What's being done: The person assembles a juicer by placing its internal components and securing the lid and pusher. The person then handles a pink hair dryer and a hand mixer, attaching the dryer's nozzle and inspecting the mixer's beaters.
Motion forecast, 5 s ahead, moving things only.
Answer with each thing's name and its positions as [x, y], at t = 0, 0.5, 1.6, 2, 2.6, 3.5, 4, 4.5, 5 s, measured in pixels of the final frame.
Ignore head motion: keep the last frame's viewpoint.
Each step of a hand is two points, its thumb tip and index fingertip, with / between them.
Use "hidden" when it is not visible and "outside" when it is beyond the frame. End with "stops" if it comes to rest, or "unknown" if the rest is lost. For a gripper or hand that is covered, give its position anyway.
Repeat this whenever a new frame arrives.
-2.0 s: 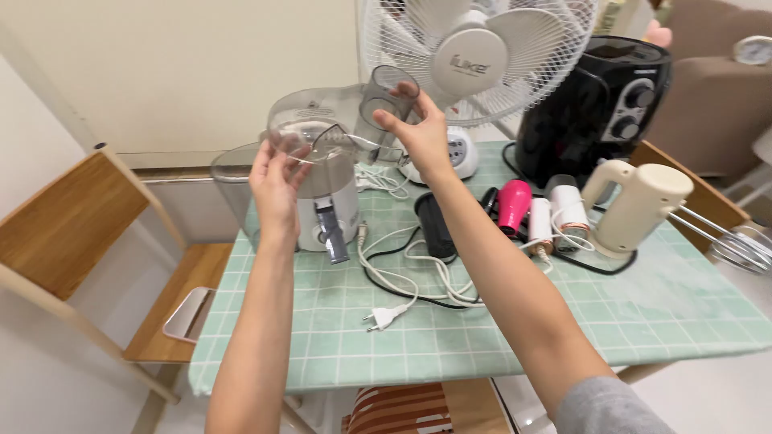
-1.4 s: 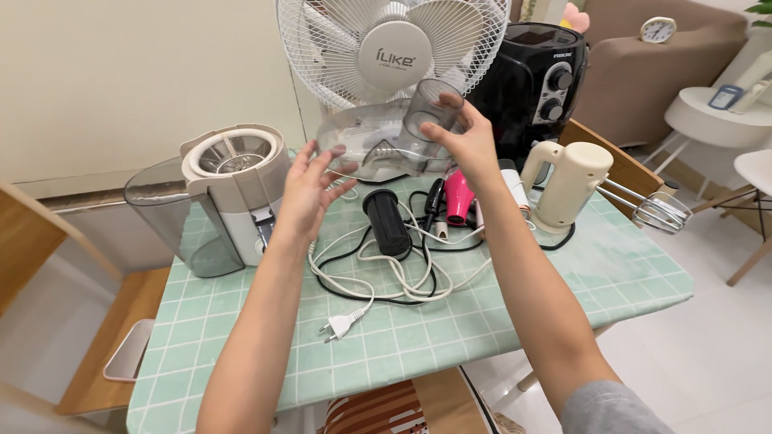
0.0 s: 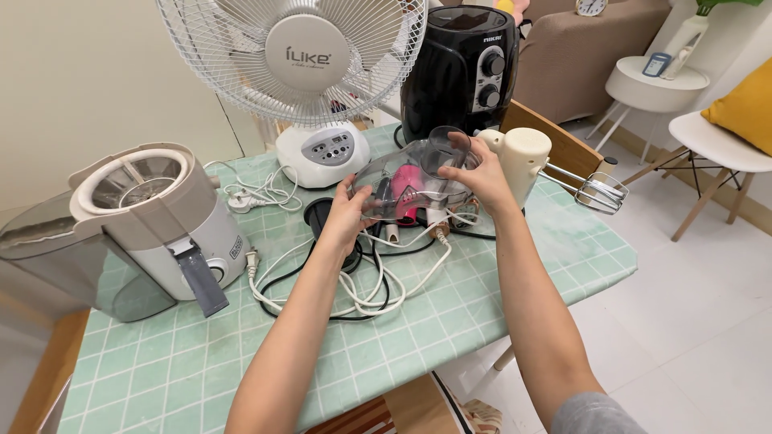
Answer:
left hand: [368, 188]/[353, 177] [376, 196]/[359, 183] [396, 199]/[369, 193] [399, 200]/[375, 194] [377, 176]/[346, 155] [93, 192]/[40, 169] [35, 205]/[31, 205] [72, 205]/[59, 214] [82, 208]/[66, 205]
right hand: [441, 175]/[449, 137] [440, 176]/[450, 133] [437, 186]/[448, 138] [438, 189]/[448, 138] [451, 134]/[466, 102] [215, 158]/[211, 138] [160, 170]/[171, 160] [157, 182]/[170, 170] [165, 181]/[173, 168]

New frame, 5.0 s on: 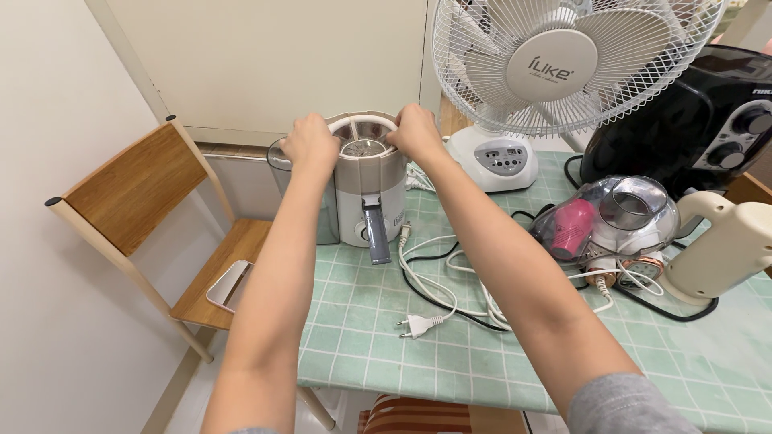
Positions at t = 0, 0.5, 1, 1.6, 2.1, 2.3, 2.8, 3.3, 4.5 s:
white-rimmed mesh filter basket: [362, 137] [365, 136] [365, 134] [365, 136] [365, 137] [363, 135] [363, 135] [365, 121] [526, 156]
left hand: [331, 141]/[322, 136] [330, 130]/[329, 126] [333, 133]/[332, 127] [338, 131]/[333, 126] [336, 129]/[331, 124] [337, 128]/[330, 123] [337, 130]/[327, 124] [327, 116]/[322, 115] [485, 143]/[487, 139]
right hand: [390, 140]/[398, 131] [391, 142]/[403, 129] [389, 139]/[400, 128] [391, 136]/[399, 124] [389, 135]/[399, 127] [389, 135]/[399, 128] [388, 134]/[400, 129] [391, 119]/[400, 115] [569, 160]/[571, 151]

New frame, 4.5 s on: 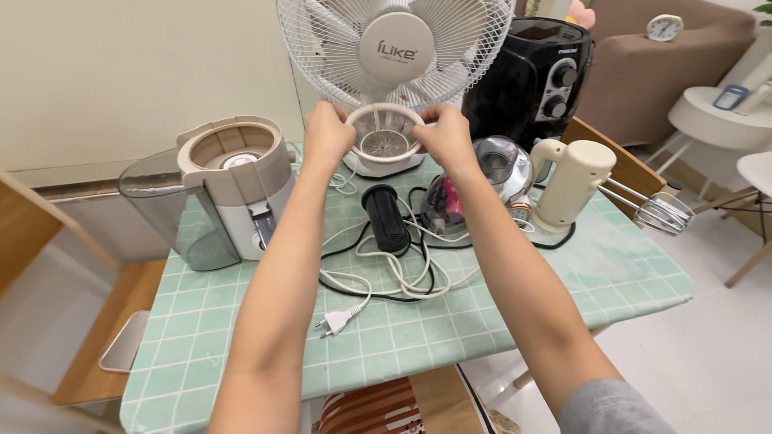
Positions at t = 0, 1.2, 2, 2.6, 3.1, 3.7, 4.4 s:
white-rimmed mesh filter basket: [385, 134] [413, 191] [402, 196] [398, 200] stops
left hand: [345, 129]/[348, 125] [380, 188]/[375, 180] [371, 192]/[369, 180] [369, 198]/[367, 184] [374, 201]/[365, 188] [377, 193]/[366, 174] [231, 135]/[213, 117]
right hand: [417, 130]/[418, 122] [441, 186]/[445, 173] [428, 193]/[429, 174] [419, 200]/[418, 191] [415, 202]/[415, 191] [412, 195]/[410, 185] [304, 151]/[304, 137]

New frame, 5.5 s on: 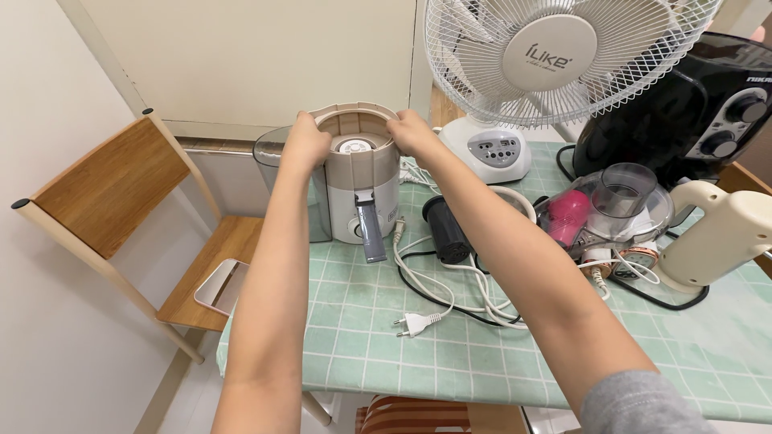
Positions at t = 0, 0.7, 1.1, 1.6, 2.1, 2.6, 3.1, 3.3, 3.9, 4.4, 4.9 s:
beige juicer collector ring: [356, 142] [356, 118] [396, 124] [506, 165] [630, 232] [733, 314] [731, 350] [716, 347] [707, 344] [714, 348] [714, 348]
left hand: [320, 138]/[310, 126] [317, 109]/[309, 94] [356, 116]/[344, 89] [466, 152]/[458, 117] [592, 210]/[595, 169] [703, 283]/[716, 243] [713, 325]/[717, 275] [700, 322]/[704, 275] [691, 319]/[688, 275] [713, 328]/[701, 277] [629, 248]/[609, 199]
right hand: [390, 125]/[388, 133] [399, 96]/[399, 98] [444, 110]/[437, 108] [561, 157]/[554, 145] [714, 241]/[699, 226] outside outside outside outside outside [731, 259]/[732, 232]

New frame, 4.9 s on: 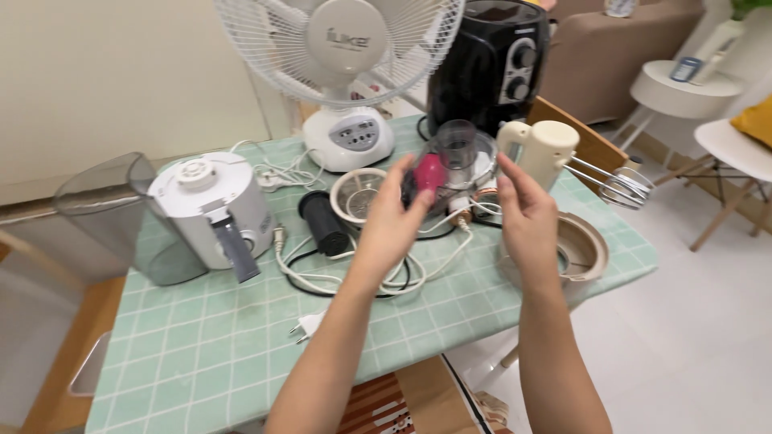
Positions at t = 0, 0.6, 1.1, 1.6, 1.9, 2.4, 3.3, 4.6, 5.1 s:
smoky transparent pulp container: [128, 222] [128, 222] [121, 226] [115, 228] [94, 241] [104, 233] [119, 224] [113, 229] [113, 229]
left hand: [431, 193]/[410, 156] [141, 190]/[107, 163] [60, 210]/[38, 202] [127, 236]/[49, 217] [106, 248]/[26, 229] [124, 241]/[43, 218] [144, 231]/[67, 208] [330, 153]/[316, 133] [481, 188]/[474, 172]
right hand: [501, 179]/[500, 158] [231, 187]/[224, 159] [134, 223]/[95, 182] [119, 220]/[112, 210] [97, 233]/[91, 223] [117, 226]/[107, 216] [139, 218]/[130, 207] [489, 170]/[494, 149] [610, 213]/[615, 200]

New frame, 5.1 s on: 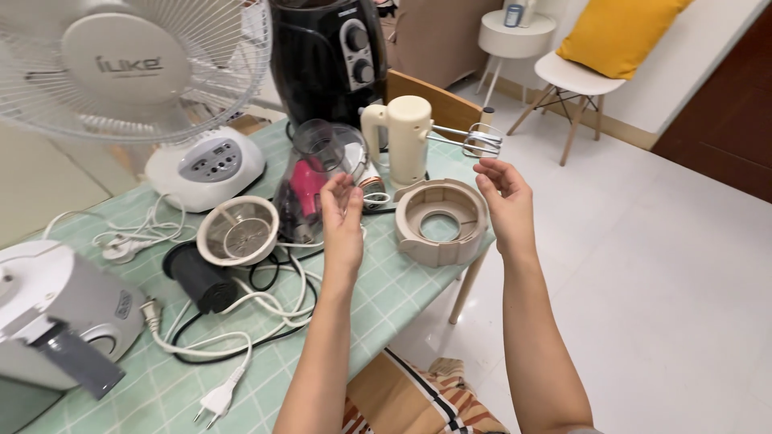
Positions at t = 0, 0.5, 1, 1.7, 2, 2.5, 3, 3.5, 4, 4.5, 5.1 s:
beige juicer collector ring: [440, 221] [437, 220] [441, 222] [326, 188] [174, 204] outside outside outside outside outside outside
left hand: [356, 190]/[347, 175] [396, 208]/[385, 201] [409, 213]/[397, 206] [255, 203]/[245, 179] [46, 242]/[48, 216] outside outside outside outside outside outside
right hand: [479, 177]/[480, 163] [479, 200]/[482, 191] [487, 200]/[478, 193] [367, 172]/[359, 146] [204, 177]/[195, 150] outside outside outside outside outside outside

